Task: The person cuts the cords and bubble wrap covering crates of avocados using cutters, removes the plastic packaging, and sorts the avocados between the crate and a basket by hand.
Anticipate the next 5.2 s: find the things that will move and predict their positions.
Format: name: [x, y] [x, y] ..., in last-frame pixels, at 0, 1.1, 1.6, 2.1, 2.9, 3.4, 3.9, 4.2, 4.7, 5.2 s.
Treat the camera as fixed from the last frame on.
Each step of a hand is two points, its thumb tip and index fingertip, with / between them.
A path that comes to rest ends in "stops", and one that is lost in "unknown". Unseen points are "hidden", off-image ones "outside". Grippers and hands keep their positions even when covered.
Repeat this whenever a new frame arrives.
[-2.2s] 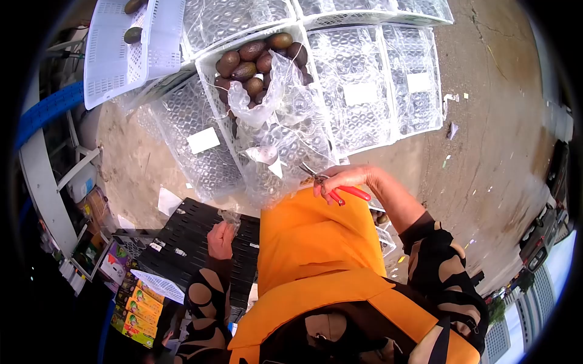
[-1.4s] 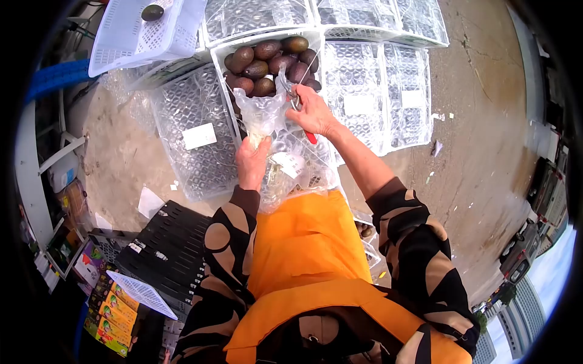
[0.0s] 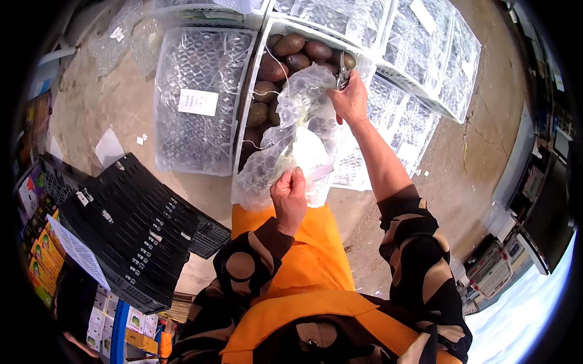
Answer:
red-handled cutters: [342, 89] [334, 140] [329, 109] [325, 117] [352, 194] [342, 196] [330, 173] [317, 168] [316, 192] [329, 191]
clear bubble wrap sheet: [291, 141] [286, 160] [285, 157] [277, 163] [310, 152] [309, 141] [308, 158] [302, 147] [313, 143] [295, 158]
white paper label with tape: [312, 155] hidden hidden hidden [309, 164] [279, 160] [269, 178] [256, 155] [278, 164] [304, 174]
left hand: [297, 168]/[298, 183] [296, 119]/[277, 121] [295, 125]/[283, 123] [297, 133]/[290, 127] [309, 138]/[319, 114] [317, 173]/[277, 164] [312, 205]/[298, 193] [272, 186]/[257, 173] [314, 176]/[316, 162] [247, 176]/[241, 170]
right hand: [326, 88]/[339, 83] [316, 132]/[317, 133] [319, 122]/[332, 120] [303, 134]/[324, 127] [347, 182]/[350, 183] [340, 183]/[347, 182] [314, 164]/[329, 149] [309, 162]/[324, 153] [312, 179]/[324, 175] [324, 182]/[328, 179]

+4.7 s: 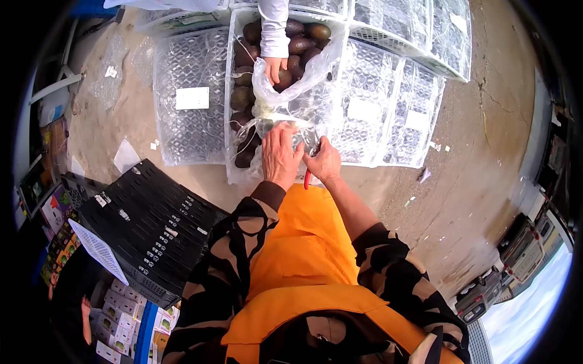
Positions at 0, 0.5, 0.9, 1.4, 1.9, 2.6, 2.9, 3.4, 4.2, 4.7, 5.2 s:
red-handled cutters: [311, 166] [326, 163] [329, 165] [330, 164] [327, 167] [329, 175] [321, 167] [325, 156] [311, 153] [318, 150] [342, 150]
clear bubble wrap sheet: [296, 114] [285, 134] [295, 126] [297, 119] [300, 114] [312, 131] [295, 118] [299, 118] [290, 121] [287, 132] [295, 115]
white paper label with tape: [257, 135] [279, 138] [279, 138] [279, 138] [279, 138] [279, 138] [279, 138] hidden hidden [278, 138] [268, 132]
left hand: [298, 145]/[295, 128] [228, 150]/[221, 145] [307, 145]/[301, 142] [300, 147]/[298, 143] [284, 121]/[283, 120] [295, 133]/[295, 126] [297, 140]/[288, 138] [299, 134]/[295, 134] [297, 140]/[296, 143] [204, 175]/[209, 179] [296, 174]/[302, 153]
right hand: [304, 152]/[318, 147] [318, 154]/[322, 151] [323, 154]/[325, 150] [323, 153]/[323, 150] [319, 159]/[314, 150] [334, 146]/[334, 147] [317, 146]/[324, 150] [323, 138]/[335, 142] [306, 139]/[315, 138] [310, 143]/[321, 142] [340, 140]/[345, 138]

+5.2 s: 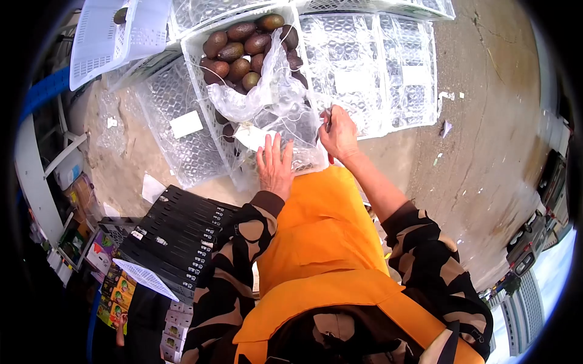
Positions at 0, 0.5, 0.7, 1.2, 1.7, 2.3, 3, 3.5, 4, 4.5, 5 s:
red-handled cutters: [329, 133] [306, 128] [309, 120] [266, 97] [265, 51] [270, 63] [278, 108] [263, 117] [282, 121] [284, 114] [302, 40]
clear bubble wrap sheet: [271, 114] [268, 139] [264, 159] [278, 146] [268, 127] [266, 127] [272, 121] [237, 135] [253, 155] [264, 141] [266, 120]
white paper label with tape: [252, 137] [251, 168] [237, 183] [245, 145] [245, 145] [253, 133] [264, 136] [224, 183] [183, 264] [189, 249] [197, 228]
left hand: [293, 168]/[289, 147] [281, 201]/[277, 198] [277, 252]/[273, 247] [232, 134]/[216, 131] [193, 179]/[194, 192] [235, 100]/[234, 100] [251, 98]/[247, 100] [195, 171]/[205, 178] [159, 267]/[164, 270] [256, 100]/[256, 77] [239, 43]/[228, 32]
right hand: [325, 123]/[328, 120] [294, 121]/[300, 112] [294, 113]/[299, 106] [257, 99]/[257, 90] [250, 53]/[252, 46] [247, 75]/[255, 63] [261, 95]/[275, 90] [255, 103]/[260, 96] [264, 111]/[288, 100] [271, 99]/[283, 93] [280, 38]/[286, 39]

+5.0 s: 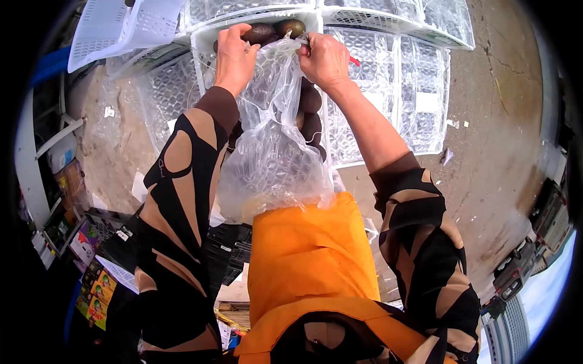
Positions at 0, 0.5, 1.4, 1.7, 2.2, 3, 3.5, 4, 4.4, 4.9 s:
red-handled cutters: [326, 53] [327, 83] [307, 139] [320, 144] [341, 56] [220, 240] [212, 165] [202, 165] stops
clear bubble wrap sheet: [275, 136] [260, 138] [250, 269] [253, 220] [201, 203] [210, 203] [210, 203] [210, 203] hidden hidden
white paper label with tape: [186, 242] [201, 217] hidden hidden hidden hidden hidden hidden hidden hidden
strip of clear tape: hidden hidden [270, 141] [279, 125] [280, 92] [220, 199] hidden hidden hidden hidden
white plastic basket: [126, 25] [126, 25] [126, 25] [126, 25] [126, 25] [126, 25] [126, 25] outside outside [425, 125]
left hand: [256, 46]/[245, 32] [285, 158]/[267, 142] [264, 276]/[261, 270] [263, 243]/[256, 236] [211, 197]/[203, 199] [200, 221]/[194, 207] [187, 185]/[185, 178] [125, 35]/[135, 37] [174, 133]/[163, 93] [369, 207]/[370, 197]
right hand: [303, 47]/[309, 49] [297, 79]/[317, 73] [297, 129]/[280, 114] [296, 132]/[295, 116] [316, 62]/[320, 61] [196, 211]/[198, 208] [191, 158]/[198, 155] [185, 164]/[197, 144] [251, 44]/[294, 18] [449, 168]/[449, 157]

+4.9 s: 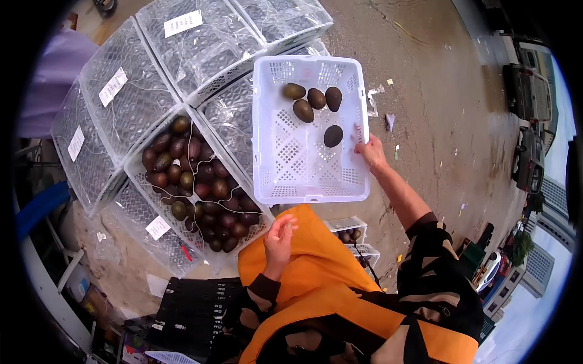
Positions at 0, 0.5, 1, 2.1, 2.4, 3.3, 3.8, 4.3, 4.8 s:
white plastic basket: [311, 129] [288, 127] stops
dark avocado: hidden [218, 206] [222, 231] [299, 163] stops
dark purple avocado: hidden hidden [228, 222] [276, 117] stops
olive-brown avocado: hidden [218, 187] [218, 187] [216, 188] [216, 211] [227, 174] stops
dark brown avocado: hidden hidden hidden hidden [226, 226] [222, 213] [219, 203] stops
brown avocado: hidden hidden hidden hidden hidden [201, 237] [237, 224] [217, 182] [217, 182]
dark avocado: hidden hidden hidden hidden hidden [215, 234] [283, 213] [276, 157] [276, 157]
dark brown avocado: hidden hidden hidden hidden hidden hidden hidden [206, 221] [230, 227]
left hand: [288, 224]/[288, 216] [222, 211]/[200, 206] [214, 234]/[207, 229] [228, 191]/[209, 187] [225, 211]/[213, 207] [210, 237]/[202, 226] [270, 221]/[256, 203] [214, 210]/[201, 223] [260, 220]/[243, 211]
right hand: [354, 148]/[352, 137] [277, 184]/[273, 174] [226, 225]/[237, 215] [270, 231]/[268, 231] [254, 228]/[253, 222] [228, 237]/[219, 228] [286, 194]/[268, 188] [253, 210]/[247, 203] [280, 205]/[278, 190]

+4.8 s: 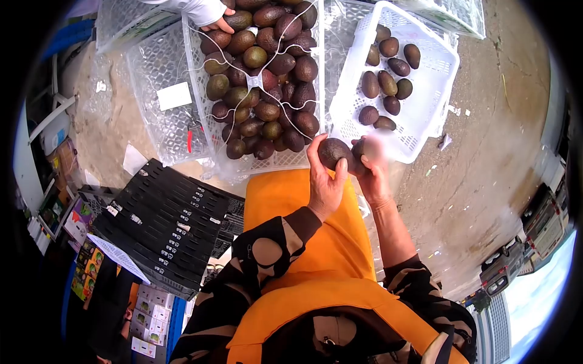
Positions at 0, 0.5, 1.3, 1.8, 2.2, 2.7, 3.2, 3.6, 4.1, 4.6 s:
dark brown avocado: [334, 154] [377, 97] [377, 97] [377, 97] [377, 97] [377, 97] hidden hidden hidden hidden
dark avocado: [362, 157] [406, 103] [406, 103] [406, 103] [406, 103] [406, 103] hidden hidden hidden hidden
dark brown avocado: [236, 148] [236, 145] [404, 128] [387, 121] stops
dark purple avocado: [306, 124] [306, 124] [305, 121] [305, 163] [390, 108] hidden hidden hidden hidden hidden
large brown avocado: hidden hidden hidden [265, 111] [267, 110] [283, 157] [273, 41] hidden hidden hidden
dark avocado: hidden hidden hidden hidden hidden hidden [286, 120] [262, 149] [262, 165] [402, 73]
dark avocado: hidden hidden hidden [305, 131] [305, 131] [305, 131] [305, 131] [305, 130] [289, 152] [406, 108]
left hand: [338, 160]/[322, 135] [269, 156]/[247, 142] [398, 148]/[401, 128] [252, 152]/[247, 142] [284, 106]/[255, 118] [300, 160]/[270, 143] [293, 126]/[278, 110] [256, 144]/[265, 132] [254, 154]/[262, 145] [257, 144]/[245, 130]
right hand: [360, 155]/[364, 137] [301, 159]/[297, 148] [291, 139]/[291, 127] [297, 173]/[315, 144] [361, 135]/[372, 125] [307, 160]/[306, 142] [357, 143]/[362, 130] [296, 140]/[308, 124] [286, 158]/[293, 139] [353, 142]/[362, 131]

